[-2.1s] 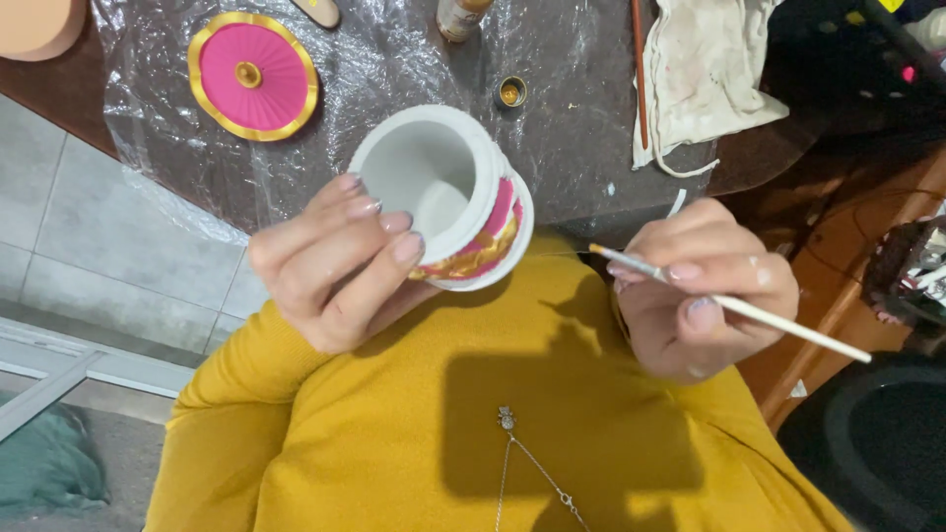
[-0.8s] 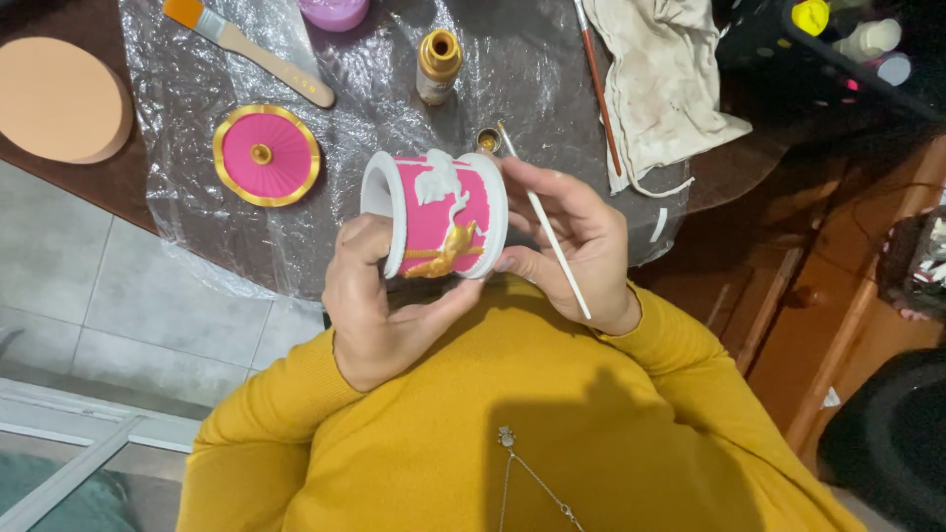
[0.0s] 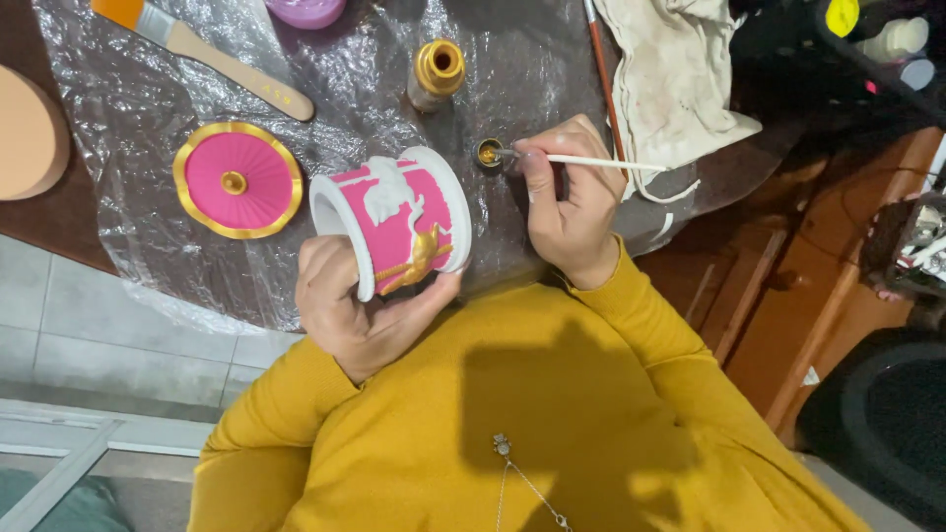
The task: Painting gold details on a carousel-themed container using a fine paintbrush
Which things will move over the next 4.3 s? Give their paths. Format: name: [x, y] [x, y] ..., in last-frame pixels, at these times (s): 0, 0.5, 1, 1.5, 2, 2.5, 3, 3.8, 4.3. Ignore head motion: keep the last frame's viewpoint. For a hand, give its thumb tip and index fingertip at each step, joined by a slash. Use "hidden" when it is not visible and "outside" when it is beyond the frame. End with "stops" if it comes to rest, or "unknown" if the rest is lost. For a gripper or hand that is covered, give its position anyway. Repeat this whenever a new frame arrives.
pink and white carousel container: [392, 222] [400, 237] [412, 228] [410, 237] stops
fine white-handled paintbrush: [576, 160] [571, 168] [637, 215] [612, 294] [599, 290] [595, 287] [594, 286] [582, 324] [585, 317]
left hand: [451, 267]/[391, 266] [452, 285]/[399, 273] [463, 268]/[416, 267] [394, 291]/[412, 283] [393, 310]/[435, 279] [397, 308]/[435, 276] stops
right hand: [534, 149]/[523, 148] [529, 156]/[511, 157] [569, 212]/[576, 208] [534, 280]/[544, 281] [521, 275]/[536, 280] [515, 274]/[526, 280] [512, 275]/[522, 280] [513, 286]/[505, 303] [511, 287]/[512, 297]

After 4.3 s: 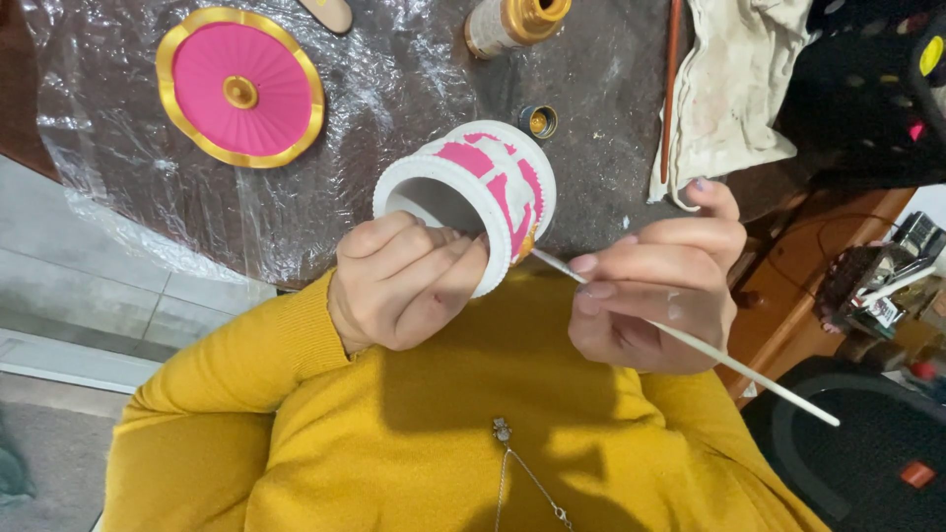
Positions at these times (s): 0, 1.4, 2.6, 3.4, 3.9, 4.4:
fine white-handled paintbrush: [683, 335] [670, 352] [653, 366] [658, 355] [656, 350] [650, 352]
left hand: [443, 285]/[483, 243] [463, 267]/[488, 243] [462, 266]/[487, 241] [457, 269]/[483, 238] [470, 253]/[476, 237] [461, 254]/[477, 234]
right hand: [599, 286]/[588, 295] [603, 286]/[577, 309] [585, 297]/[562, 314] [579, 296]/[572, 305] [580, 305]/[575, 307] [582, 303]/[567, 309]

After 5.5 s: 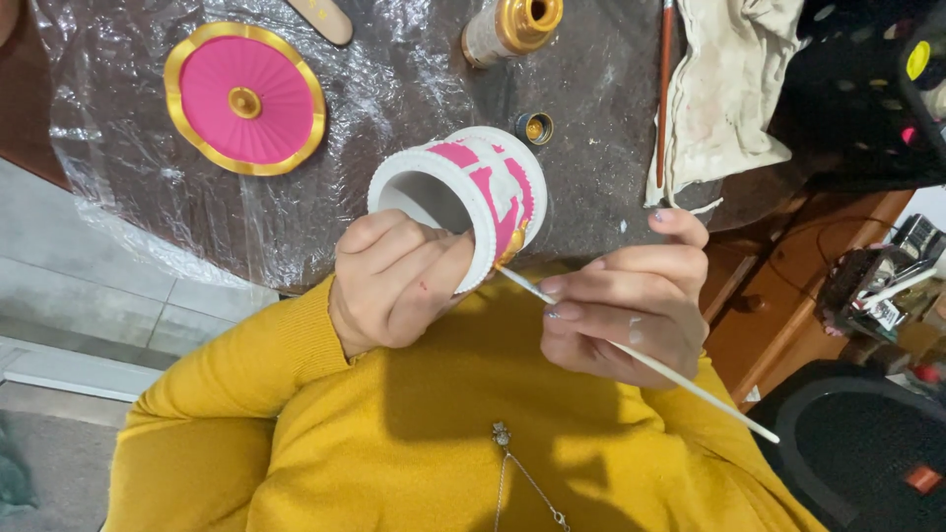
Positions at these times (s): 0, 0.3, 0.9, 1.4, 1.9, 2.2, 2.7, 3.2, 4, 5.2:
fine white-handled paintbrush: [636, 353] [633, 351] [624, 358] [640, 348] [652, 349] [640, 351] [647, 348] [687, 238] [687, 255] [661, 261]
left hand: [452, 260]/[471, 238] [490, 261]/[462, 237] [489, 256]/[465, 235] [465, 253]/[468, 231] [457, 279]/[486, 247] [457, 278]/[484, 249] [457, 256]/[472, 241] [508, 266]/[460, 215] [508, 260]/[462, 218] [502, 270]/[465, 195]
right hand: [571, 305]/[555, 315] [569, 300]/[560, 308] [560, 296]/[549, 304] [579, 285]/[569, 302] [588, 293]/[576, 305] [581, 289]/[566, 306] [577, 301]/[570, 307] [599, 239]/[591, 239] [597, 247]/[589, 243] [581, 248]/[580, 248]

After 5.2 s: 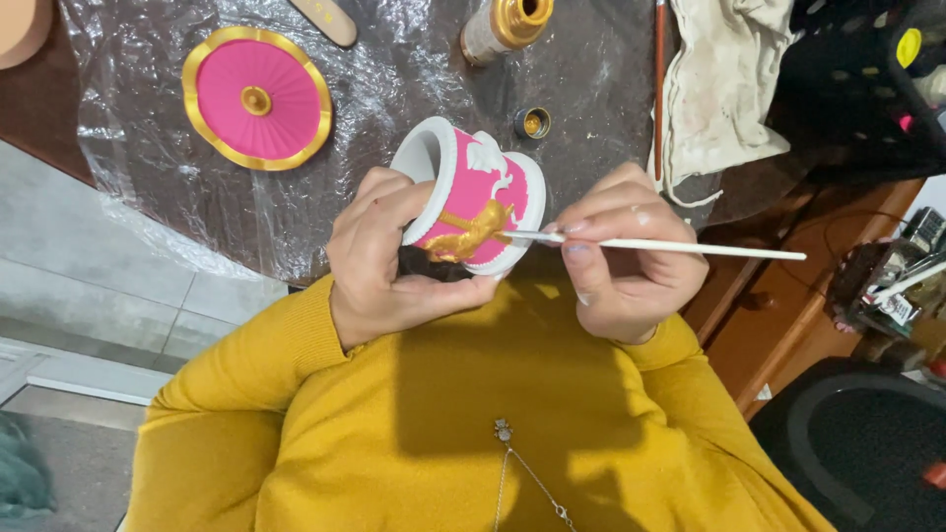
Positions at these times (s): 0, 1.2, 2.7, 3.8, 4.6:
pink and white carousel container: [470, 198] [462, 183] [460, 184] [459, 187] [532, 292]
fine white-handled paintbrush: [652, 245] [563, 322] [589, 319] [703, 311] [746, 274]
left hand: [501, 264]/[462, 190] [497, 261]/[424, 162] [499, 258]/[450, 178] [501, 250]/[456, 201] [506, 371]/[485, 220]
right hand: [573, 235]/[573, 236] [527, 280]/[516, 275] [537, 275]/[532, 275] [661, 294]/[668, 284] [650, 314]/[741, 181]

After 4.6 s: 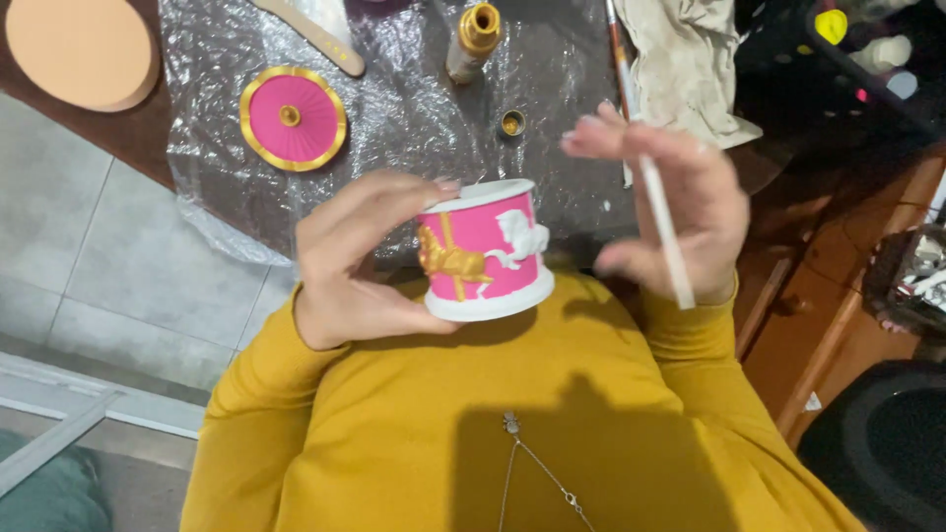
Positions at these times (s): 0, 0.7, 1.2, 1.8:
pink and white carousel container: [485, 251] [466, 241] stops
fine white-handled paintbrush: [661, 216] [576, 114] [589, 113] [568, 120]
left hand: [472, 325]/[437, 192] [462, 283]/[427, 184] [466, 280]/[427, 180] [473, 287]/[432, 181]
right hand: [594, 267]/[632, 134] [542, 116]/[538, 132] [553, 108]/[541, 107] [539, 118]/[527, 124]

